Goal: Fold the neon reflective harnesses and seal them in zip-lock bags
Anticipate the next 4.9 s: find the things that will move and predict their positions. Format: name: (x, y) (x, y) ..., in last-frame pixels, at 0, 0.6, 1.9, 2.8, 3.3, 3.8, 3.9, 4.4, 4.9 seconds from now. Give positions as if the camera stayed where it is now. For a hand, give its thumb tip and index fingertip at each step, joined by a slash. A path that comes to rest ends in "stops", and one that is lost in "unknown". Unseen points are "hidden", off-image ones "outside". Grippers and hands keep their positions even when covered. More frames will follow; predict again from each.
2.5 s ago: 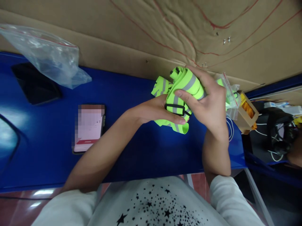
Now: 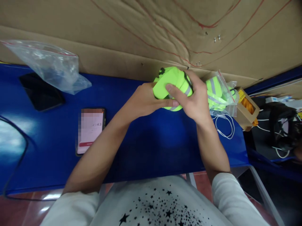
neon reflective harness: (173, 87) (188, 77) (160, 80) (187, 137) (165, 138) (164, 136) (161, 134) (156, 127) (154, 125)
clear zip-lock bag: (53, 66) (53, 66) (53, 66) (131, 96) (175, 113) (172, 115) (170, 113) (167, 111) (165, 112)
left hand: (179, 106)/(170, 94) (181, 96)/(180, 67) (157, 42)/(161, 79) (198, 133)/(188, 123) (171, 137)/(166, 124) (169, 135)/(161, 128) (167, 131)/(160, 125) (165, 129)/(146, 115) (155, 121)/(149, 115)
right hand: (168, 86)/(172, 75) (186, 70)/(185, 68) unknown

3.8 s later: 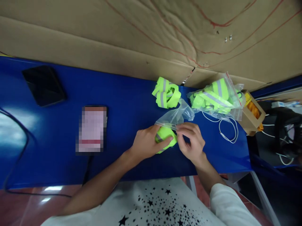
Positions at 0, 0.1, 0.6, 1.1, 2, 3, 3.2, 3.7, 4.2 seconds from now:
neon reflective harness: (166, 137) (163, 135) (158, 128) (157, 125) (166, 118) (159, 120) (158, 119) (158, 117) (154, 123)
clear zip-lock bag: (176, 117) (174, 115) (170, 112) (169, 113) (170, 97) (146, 107) (152, 112) (158, 118) (156, 128)
left hand: (171, 137)/(163, 129) (169, 133)/(162, 126) (167, 130)/(148, 115) (158, 122)/(151, 115) (162, 122)/(153, 111) (166, 127)/(163, 117) (170, 128)/(167, 120) (172, 131)/(173, 124) (160, 150)/(156, 130)
right hand: (179, 133)/(176, 132) (177, 133)/(172, 132) (175, 131)/(172, 127) (173, 130)/(171, 131) (165, 129)/(167, 120) (165, 130)/(170, 116) (166, 126)/(172, 121) (163, 127)/(174, 121) (170, 135)/(178, 134)

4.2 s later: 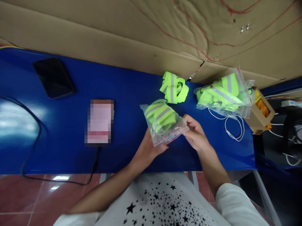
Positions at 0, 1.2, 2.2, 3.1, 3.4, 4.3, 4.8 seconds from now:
neon reflective harness: (161, 117) (161, 135) (156, 138) (157, 145) (158, 148) (159, 155) (166, 176)
clear zip-lock bag: (163, 122) (162, 133) (157, 136) (158, 143) (159, 145) (159, 153) (166, 173)
left hand: (167, 143)/(163, 124) (155, 117)/(161, 120) (156, 119)/(159, 121) (159, 127)/(165, 127) (161, 130)/(166, 128) (160, 131)/(163, 137) (161, 131)/(163, 120)
right hand: (178, 130)/(185, 129) (177, 121)/(177, 122) (172, 124)/(174, 125) (168, 131)/(170, 131) (166, 131)/(167, 132) (165, 137)/(171, 138) (179, 115)/(178, 118)

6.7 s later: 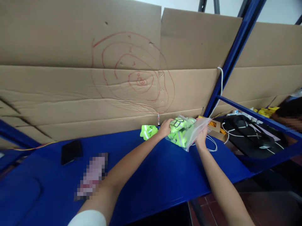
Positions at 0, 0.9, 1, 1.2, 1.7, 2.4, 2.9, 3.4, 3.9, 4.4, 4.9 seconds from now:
neon reflective harness: (149, 132) (149, 132) (152, 133) (154, 142) (154, 179) (148, 173) (147, 175) (141, 175) (141, 168) (145, 159) (146, 160)
clear zip-lock bag: hidden (162, 140) (162, 130) (161, 131) (147, 147) (130, 140) stops
left hand: (175, 123)/(173, 120) (143, 144)/(147, 130) (151, 141)/(153, 130) (149, 152)/(154, 144) (141, 195)/(151, 180) (133, 164)/(138, 156) (135, 167)/(141, 158) (131, 163)/(140, 158) (128, 158)/(134, 155) stops

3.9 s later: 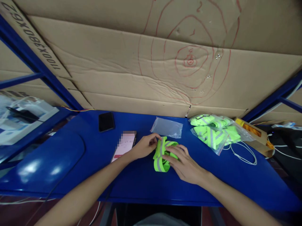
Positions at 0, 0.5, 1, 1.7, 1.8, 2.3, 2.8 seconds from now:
neon reflective harness: (165, 155) (170, 148) (169, 149) (170, 148) (170, 148) (171, 147) (172, 151)
left hand: (158, 144)/(162, 142) (159, 144)/(163, 139) (158, 145)/(163, 140) (158, 147)/(163, 141) (158, 147)/(164, 141) (159, 151)/(166, 142) (162, 157)/(167, 143)
right hand: (174, 162)/(162, 156) (176, 150)/(177, 136) (175, 151)/(174, 139) (175, 150)/(176, 138) (176, 150)/(176, 138) (176, 148)/(179, 135) (176, 150)/(177, 141)

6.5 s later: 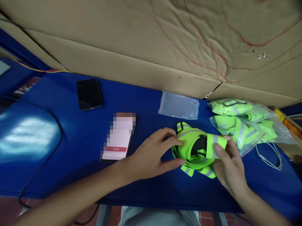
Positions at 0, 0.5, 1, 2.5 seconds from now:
neon reflective harness: (197, 151) (194, 156) (192, 155) (190, 140)
left hand: (183, 161)/(183, 145) (183, 173)/(190, 157) (183, 164)/(188, 145) (204, 163)/(211, 152)
right hand: (214, 145)/(217, 140) (209, 182)/(200, 184) unknown

